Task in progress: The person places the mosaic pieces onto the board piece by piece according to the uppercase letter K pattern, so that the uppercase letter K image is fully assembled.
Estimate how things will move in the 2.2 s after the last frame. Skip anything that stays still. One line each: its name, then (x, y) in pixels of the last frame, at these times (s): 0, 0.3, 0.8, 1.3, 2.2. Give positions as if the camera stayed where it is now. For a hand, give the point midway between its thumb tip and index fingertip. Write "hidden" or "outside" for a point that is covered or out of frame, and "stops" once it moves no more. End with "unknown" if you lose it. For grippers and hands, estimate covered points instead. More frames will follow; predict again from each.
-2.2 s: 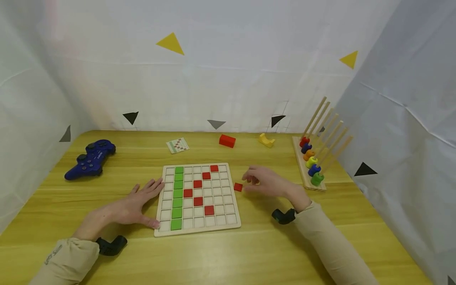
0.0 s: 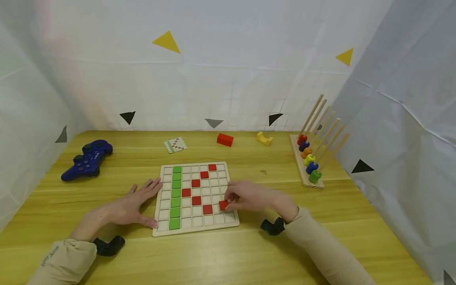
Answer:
red square mosaic tile: (224, 205) (219, 216) stops
right hand: (231, 206) (227, 217) stops

